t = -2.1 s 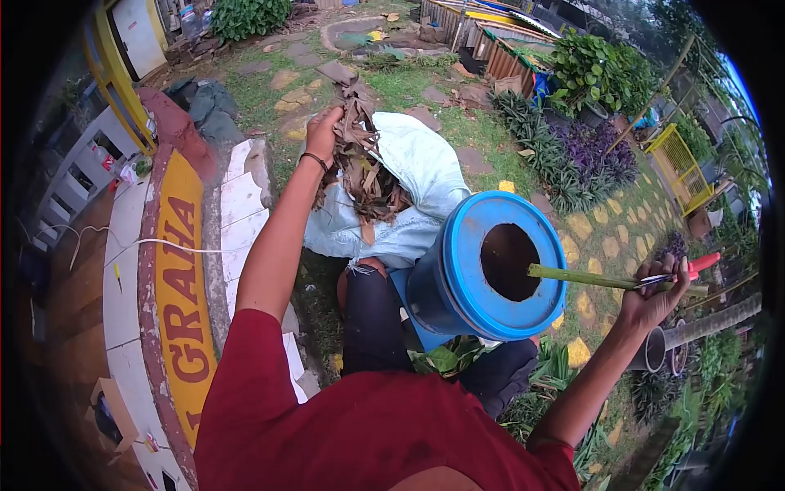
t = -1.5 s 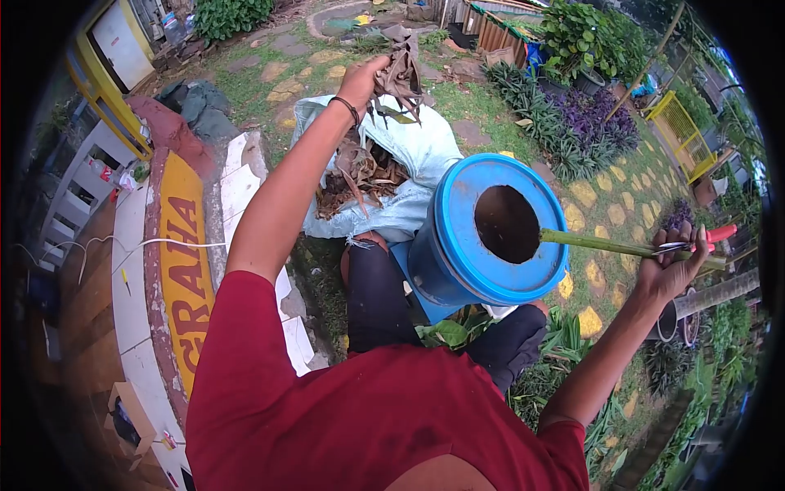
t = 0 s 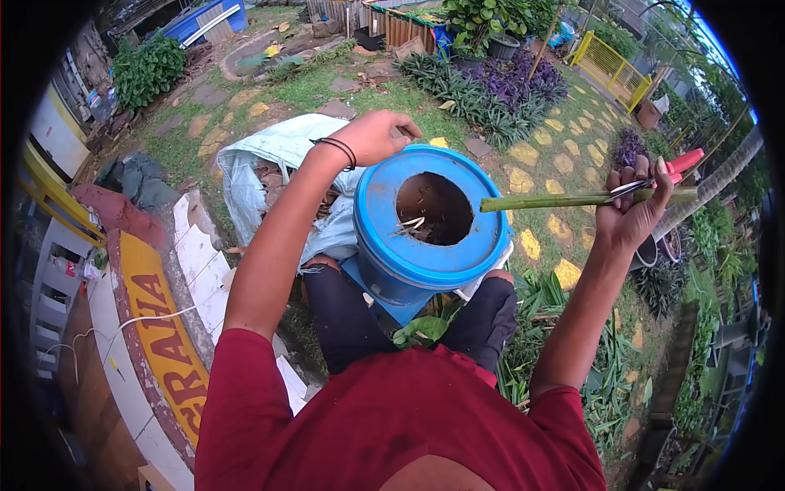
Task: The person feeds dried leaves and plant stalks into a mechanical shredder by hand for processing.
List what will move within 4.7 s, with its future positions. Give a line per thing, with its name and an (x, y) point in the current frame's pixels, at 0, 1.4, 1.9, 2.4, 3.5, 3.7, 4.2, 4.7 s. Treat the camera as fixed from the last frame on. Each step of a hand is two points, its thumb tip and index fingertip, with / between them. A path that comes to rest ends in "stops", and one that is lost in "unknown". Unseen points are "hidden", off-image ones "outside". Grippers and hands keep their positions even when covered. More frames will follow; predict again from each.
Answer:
green plant stalk: (586, 199) (564, 191) (464, 173) (457, 165) (425, 216) (427, 190) (418, 188) (414, 184)
red-handled pruning shears: (657, 177) (629, 158) (466, 127) (399, 125) (364, 186) stops
left hand: (411, 146)/(419, 139) (411, 173)/(414, 165) (447, 139)/(456, 112) (405, 75)/(428, 85) (371, 188)/(359, 184) stops
right hand: (662, 161)/(655, 166) (631, 145)/(623, 147) (444, 134)/(466, 130) (436, 140)/(429, 139) (427, 220)/(438, 216) (419, 193)/(438, 194) (419, 198)/(429, 196) (415, 198)/(424, 194)

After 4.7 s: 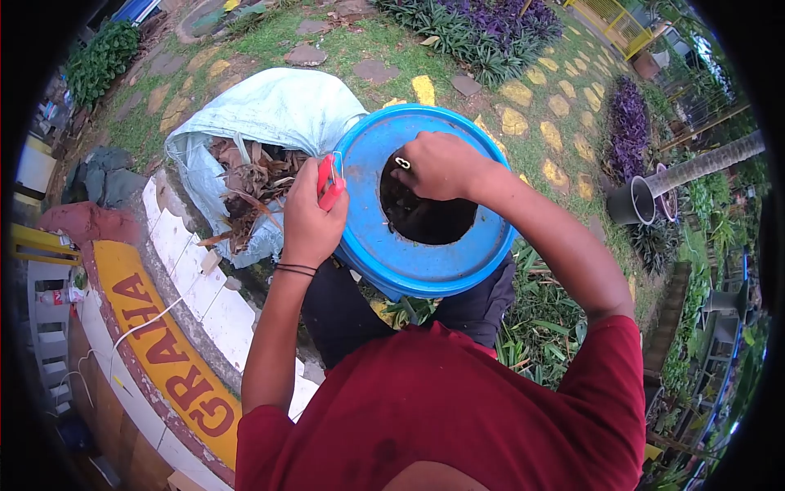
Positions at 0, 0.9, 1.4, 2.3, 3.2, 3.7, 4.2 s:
green plant stalk: (402, 163) (399, 176) (401, 203) (401, 192) (392, 172) (400, 185) (391, 195)
right hand: (405, 184)/(415, 175) (416, 188)/(414, 178) (419, 204)/(416, 194) (417, 199)/(413, 189) (413, 192)/(407, 177) (416, 194)/(412, 186) (410, 201)/(406, 193)

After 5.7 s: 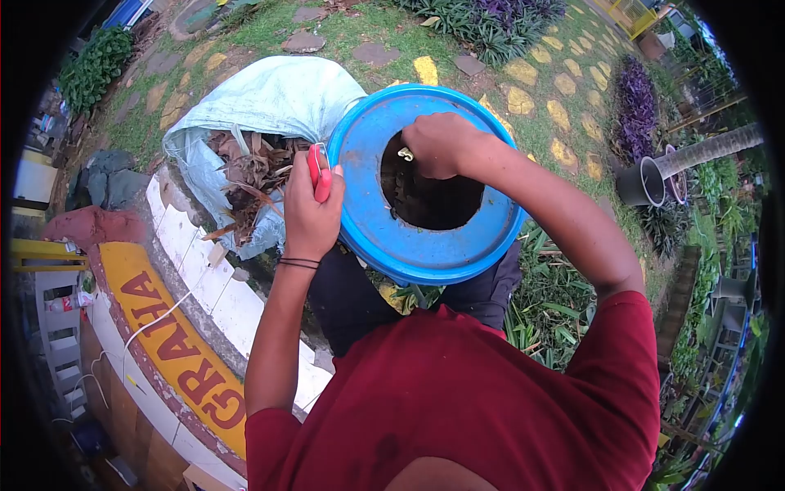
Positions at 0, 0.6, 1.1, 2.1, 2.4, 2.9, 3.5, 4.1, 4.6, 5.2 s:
green plant stalk: (406, 155) (407, 154) (407, 156) (403, 157) (404, 172) (404, 161) (394, 170) (402, 183) (393, 164) (394, 164)
right hand: (430, 166)/(427, 158) (423, 167)/(427, 161) (420, 171)/(426, 168) (409, 176)/(418, 169) (429, 179)/(436, 177) (418, 177)/(426, 170) (415, 182)/(424, 175) (411, 190)/(423, 185) (412, 171)/(414, 163) (406, 173)/(415, 169)

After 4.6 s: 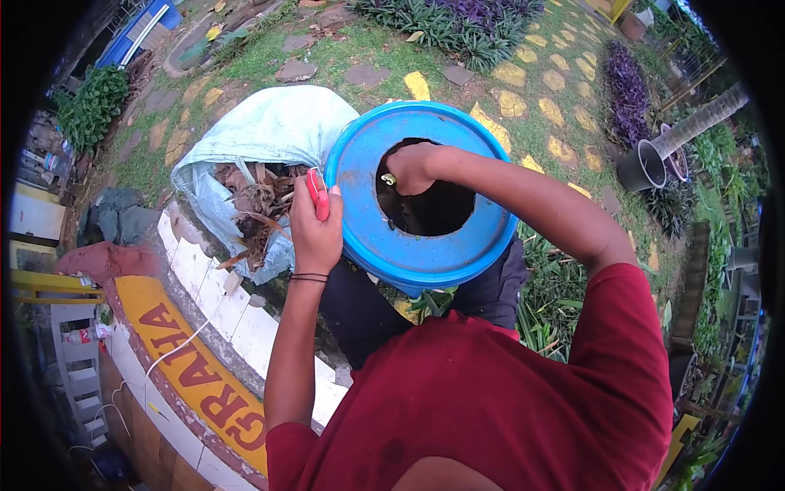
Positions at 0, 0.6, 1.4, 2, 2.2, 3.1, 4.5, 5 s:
green plant stalk: (389, 179) (390, 179) (387, 189) (388, 193) (391, 191) (401, 198) (390, 186) (393, 195)
right hand: (407, 184)/(409, 177) (402, 187)/(411, 182) (405, 191)/(402, 184) (409, 197)/(410, 187) (411, 195)/(412, 185) (421, 202)/(423, 195) (411, 182)/(404, 174) (418, 193)/(420, 184)

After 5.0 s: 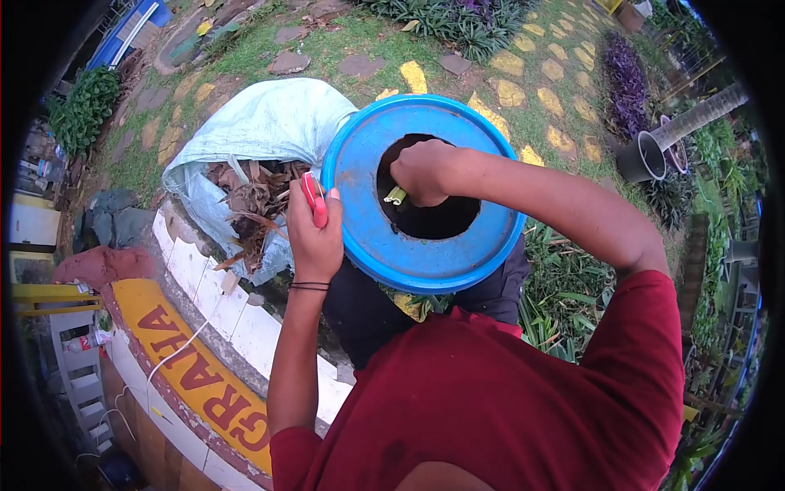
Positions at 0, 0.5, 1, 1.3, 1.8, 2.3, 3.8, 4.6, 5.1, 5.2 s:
green plant stalk: (395, 195) (392, 184) (392, 189) (396, 194) (390, 184) (394, 188) (396, 186) (399, 192) (392, 177) (401, 197)

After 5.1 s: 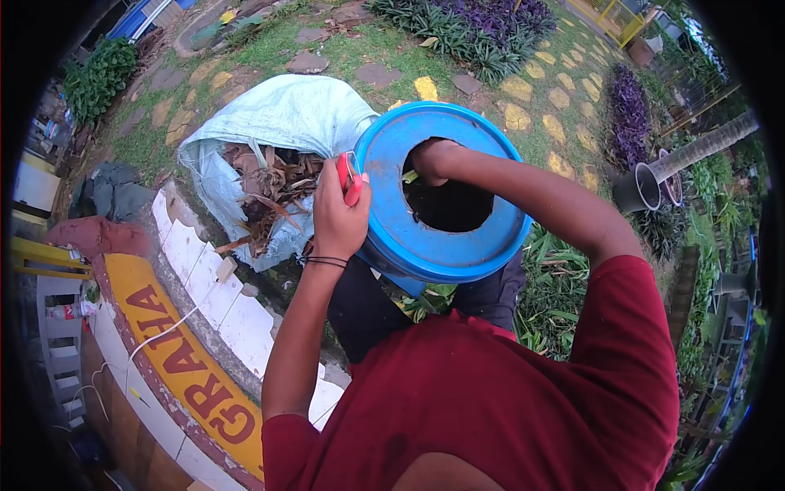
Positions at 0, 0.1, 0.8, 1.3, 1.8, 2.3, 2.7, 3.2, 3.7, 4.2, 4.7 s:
green plant stalk: (410, 177) (415, 197) (411, 187) (416, 201) (407, 192) (406, 190) (406, 194) (423, 207) (427, 215) (427, 213) (420, 208)
right hand: (435, 186)/(428, 174) (440, 192)/(434, 183) (435, 186)/(425, 177) (441, 197)/(435, 191) (436, 189)/(427, 182) (427, 181)/(421, 174) (422, 180)/(420, 175) (434, 190)/(433, 185) (450, 210)/(449, 206) (461, 219)/(460, 216) (460, 221)/(456, 222)

